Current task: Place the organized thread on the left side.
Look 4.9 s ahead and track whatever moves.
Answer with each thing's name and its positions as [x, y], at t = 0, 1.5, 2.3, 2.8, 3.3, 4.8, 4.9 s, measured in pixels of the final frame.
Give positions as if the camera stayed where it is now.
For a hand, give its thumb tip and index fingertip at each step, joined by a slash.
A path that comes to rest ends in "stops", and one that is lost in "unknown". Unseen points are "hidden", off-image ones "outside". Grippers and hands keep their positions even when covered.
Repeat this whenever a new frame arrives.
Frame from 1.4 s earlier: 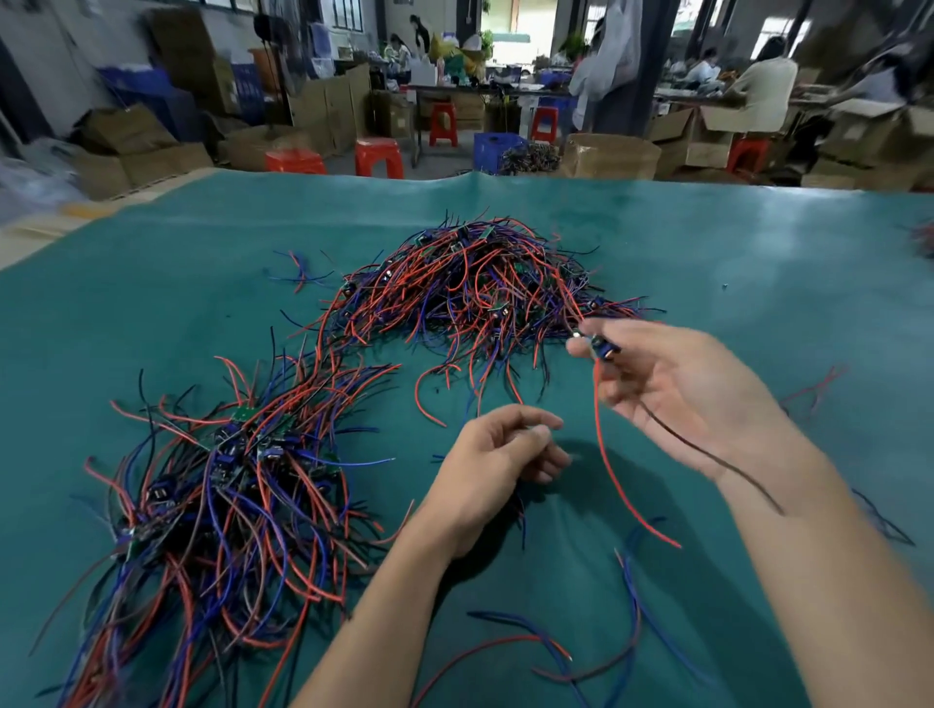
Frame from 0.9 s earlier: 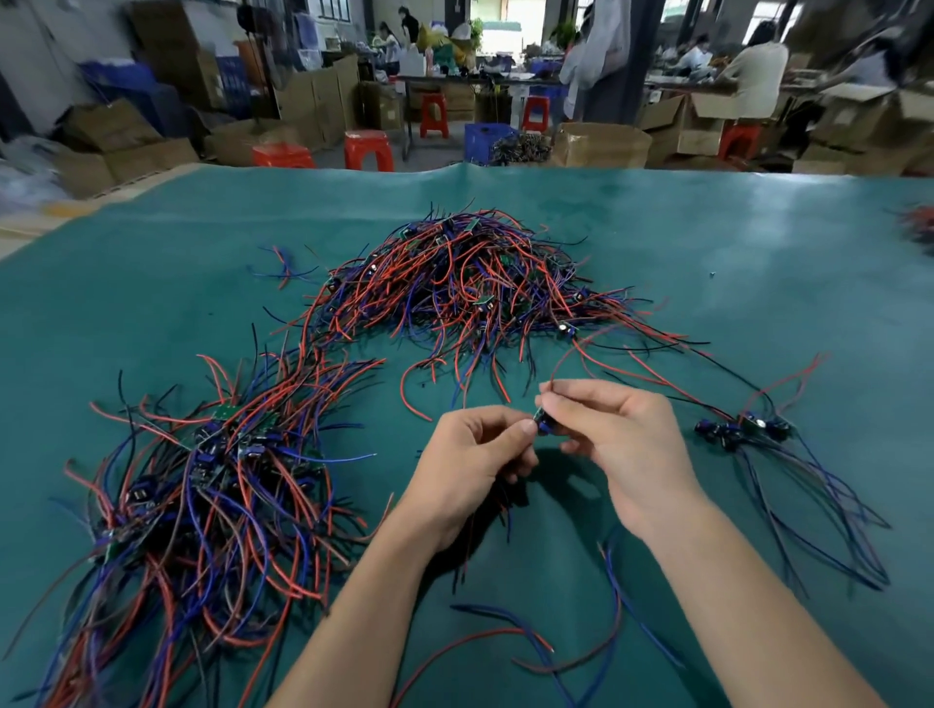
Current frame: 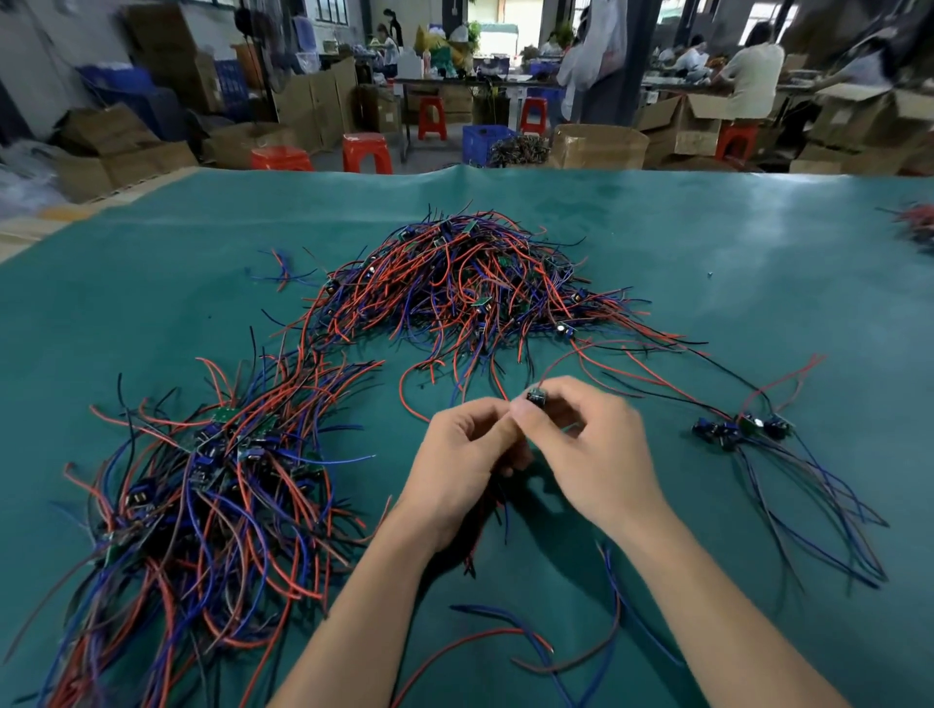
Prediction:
small circuit board with coloured wires: hidden hidden [477, 395] hidden hidden [523, 435] [523, 436]
left hand: [524, 411]/[536, 436] [507, 425]/[511, 403] [518, 414]/[498, 420] [525, 410]/[528, 440] [519, 428]/[519, 410] [530, 446]/[532, 424] [531, 445]/[534, 429]
right hand: [515, 406]/[518, 420] [548, 351]/[542, 343] [582, 401]/[606, 383] [527, 491]/[537, 482] [503, 497]/[519, 498] [543, 450]/[547, 424] [550, 446]/[554, 425]

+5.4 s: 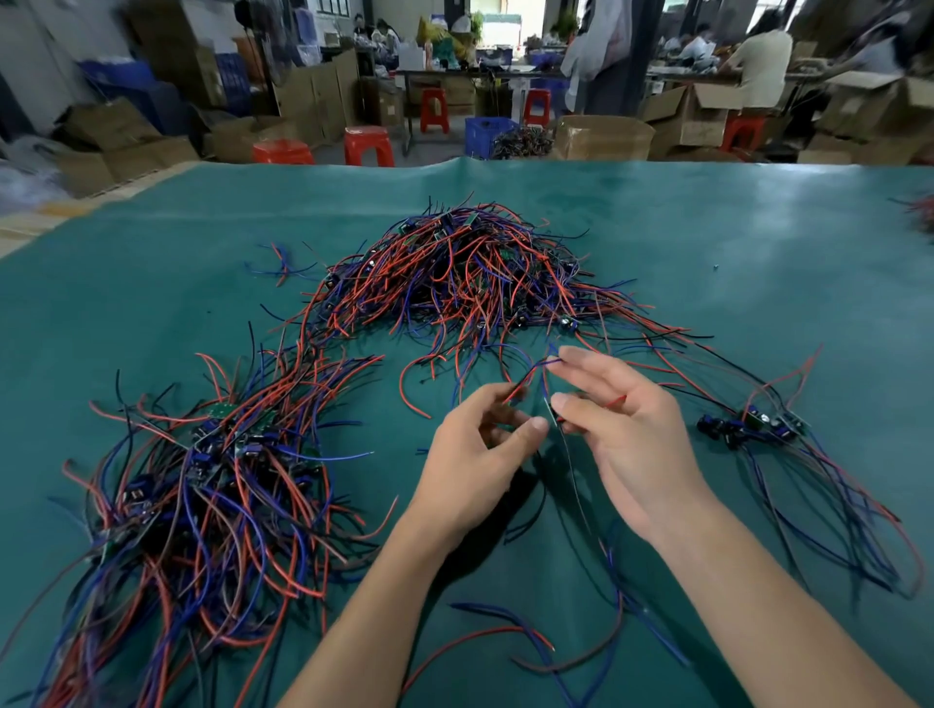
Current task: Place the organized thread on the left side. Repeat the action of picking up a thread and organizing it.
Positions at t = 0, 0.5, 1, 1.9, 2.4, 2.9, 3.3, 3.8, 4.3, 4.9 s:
small circuit board with coloured wires: [511, 416] [516, 402] [505, 380] [556, 413] [566, 423] [541, 400] [700, 293] [249, 449] hidden hidden
small circuit board with coloured wires: [584, 386] [584, 386] [584, 386] [584, 386] [584, 386] [584, 386] [584, 386] [584, 386] [598, 378] [554, 406]
left hand: [547, 422]/[531, 388] [530, 418]/[536, 409] [516, 392]/[536, 383] [541, 421]/[546, 434] [541, 426]/[553, 449] [533, 417]/[544, 438] [553, 431]/[562, 458] [532, 441]/[537, 437] [530, 423]/[545, 432] [536, 406]/[553, 437]
right hand: [551, 405]/[559, 357] [543, 415]/[551, 363] [595, 374]/[584, 383] [556, 386]/[554, 390] [675, 342]/[671, 352] [545, 399]/[541, 404] [720, 290]/[708, 298] [274, 331]/[306, 328] [593, 391]/[586, 380] [552, 430]/[545, 390]

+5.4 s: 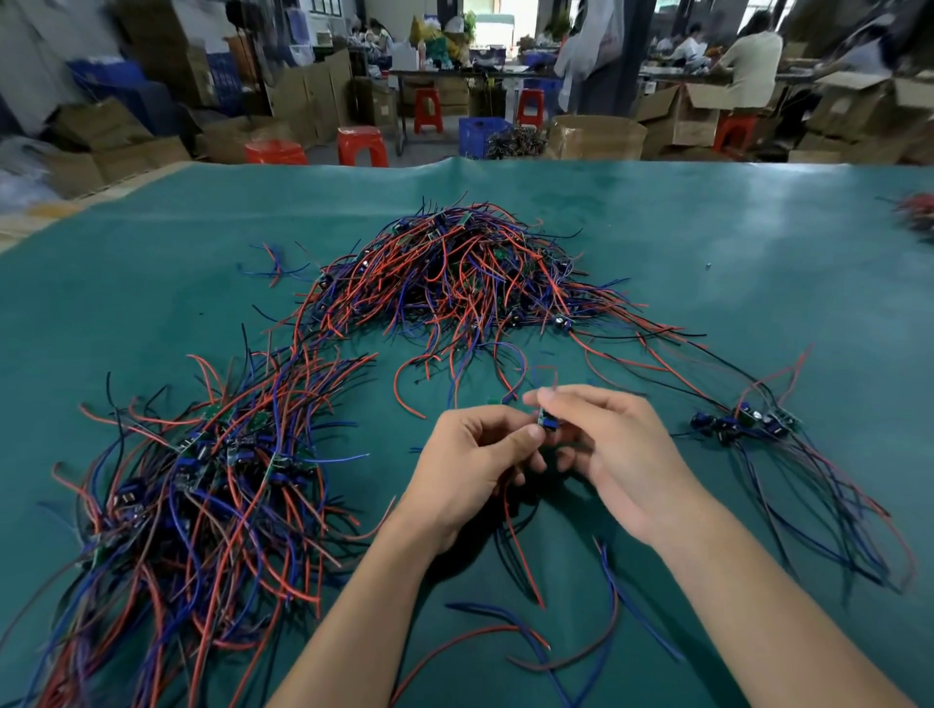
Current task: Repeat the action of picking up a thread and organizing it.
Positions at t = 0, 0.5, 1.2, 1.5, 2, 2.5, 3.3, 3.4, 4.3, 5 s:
small circuit board with coloured wires: [549, 419] [564, 431] [541, 417] [583, 375] [451, 192] [266, 472] stops
small circuit board with coloured wires: hidden [493, 404] hidden hidden hidden [487, 394] [522, 407] [517, 412] [538, 401] [540, 410]
left hand: [540, 431]/[548, 448] [548, 436]/[556, 453] [533, 417]/[543, 429] [547, 428]/[557, 447] [546, 435]/[558, 453] [498, 398]/[483, 414] [545, 420]/[546, 423] [536, 423]/[539, 437] [524, 391]/[549, 448] [533, 399]/[540, 464]
right hand: [535, 398]/[529, 406] [608, 366]/[616, 380] [539, 393]/[536, 408] [589, 360]/[583, 366] [471, 142]/[454, 189] [494, 392]/[488, 394] [539, 390]/[538, 382] [530, 394]/[522, 379] [540, 386]/[536, 388] [708, 328]/[698, 345]

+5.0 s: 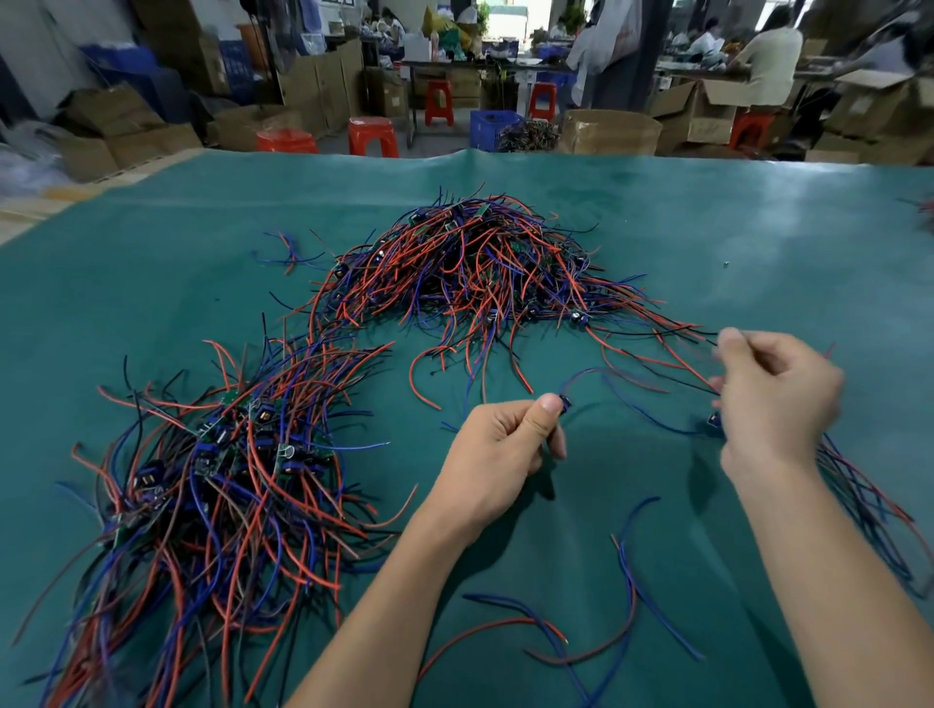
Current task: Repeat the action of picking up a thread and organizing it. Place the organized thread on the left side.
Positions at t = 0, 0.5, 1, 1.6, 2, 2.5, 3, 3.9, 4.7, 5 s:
small circuit board with coloured wires: [562, 403] [546, 390] [753, 239] hidden hidden hidden hidden hidden hidden hidden
small circuit board with coloured wires: [492, 315] [492, 315] [492, 315] [498, 336] [502, 349] [559, 356] [535, 392] [576, 406] [548, 383] [586, 364]
left hand: [554, 392]/[559, 458] [545, 400]/[558, 442] [559, 419]/[572, 462] [554, 425]/[566, 451] [551, 418]/[559, 439] [519, 394]/[532, 403] [534, 400]/[539, 417] [560, 410]/[569, 457] [538, 396]/[557, 432] [550, 407]/[559, 449]
right hand: [732, 326]/[721, 342] [547, 403]/[545, 397] [734, 256]/[764, 246] [448, 329]/[447, 314] [494, 344]/[517, 350] [551, 358]/[572, 373] [517, 478]/[541, 481] [576, 376]/[586, 384] [543, 389]/[586, 319] [569, 367]/[640, 292]

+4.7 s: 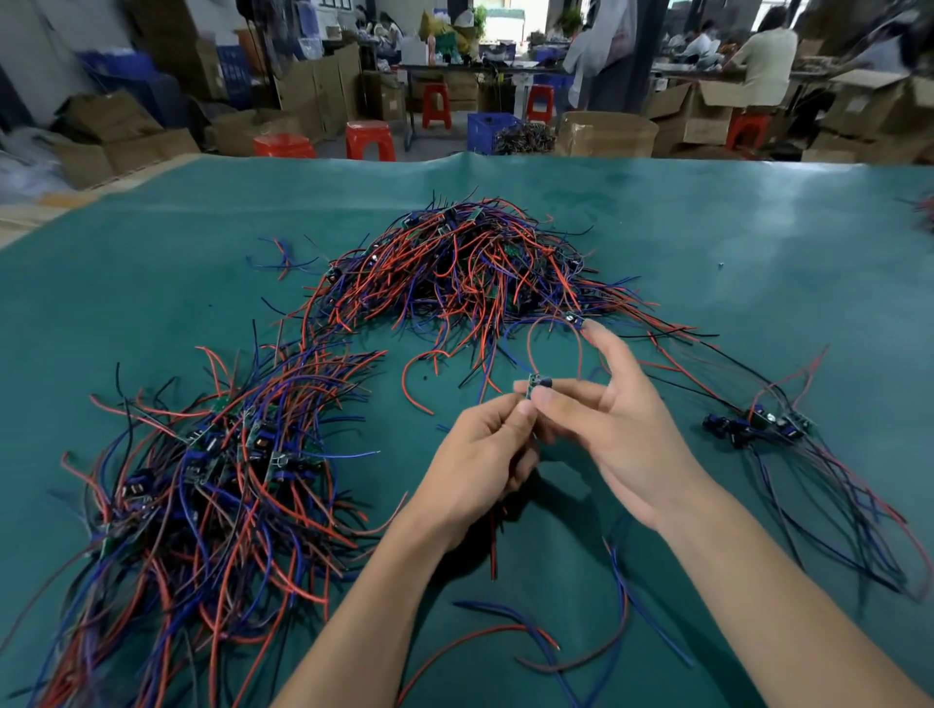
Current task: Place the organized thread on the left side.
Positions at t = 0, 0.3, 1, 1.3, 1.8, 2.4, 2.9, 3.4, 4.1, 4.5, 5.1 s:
small circuit board with coloured wires: [539, 387] [577, 367] [338, 217] [236, 412] stops
small circuit board with coloured wires: [574, 320] [574, 320] [574, 320] [574, 320] [571, 324] [532, 395] [544, 408] [552, 411] [530, 387] [582, 363] [533, 233]
left hand: [530, 400]/[549, 436] [541, 411]/[550, 453] [536, 440]/[550, 455] [533, 425]/[551, 452] [536, 423]/[556, 450] [524, 404]/[542, 419] [536, 419]/[541, 417] [526, 416]/[548, 421] [513, 402]/[530, 410] [542, 412]/[557, 436] [544, 438]/[556, 459]
right hand: [533, 394]/[577, 323] [560, 371]/[631, 295] [307, 220]/[432, 133] [451, 325]/[457, 304] [566, 333]/[567, 327] [536, 391]/[532, 388] [540, 397]/[536, 393] [553, 372]/[555, 382] [594, 350]/[587, 371] [577, 355]/[571, 370] [533, 209]/[517, 244]

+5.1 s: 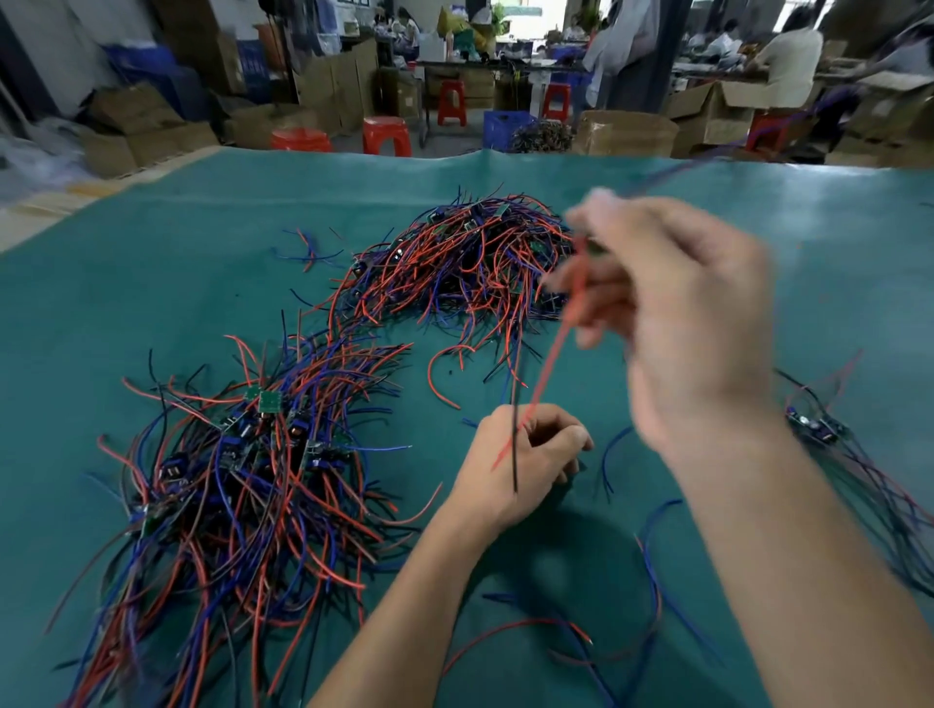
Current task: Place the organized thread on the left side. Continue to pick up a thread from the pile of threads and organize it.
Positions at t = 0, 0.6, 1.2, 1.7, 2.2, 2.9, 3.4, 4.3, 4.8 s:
small circuit board with coloured wires: hidden hidden [649, 451] [552, 395] [584, 403] [571, 395] [668, 342] [354, 415] [354, 415]
left hand: [573, 436]/[586, 457] [574, 432]/[583, 448] [552, 402]/[558, 398] [539, 388]/[568, 416] [579, 398]/[575, 464] [557, 402]/[579, 448] [589, 415]/[597, 461] [572, 419]/[588, 456] [565, 410]/[582, 447]
right hand: [586, 203]/[567, 238] [511, 343]/[508, 321] [637, 366]/[624, 366] [569, 399]/[574, 407] [594, 379]/[594, 394] [735, 342]/[713, 364] [667, 334]/[660, 343] [499, 318]/[499, 307] [572, 341]/[553, 346]

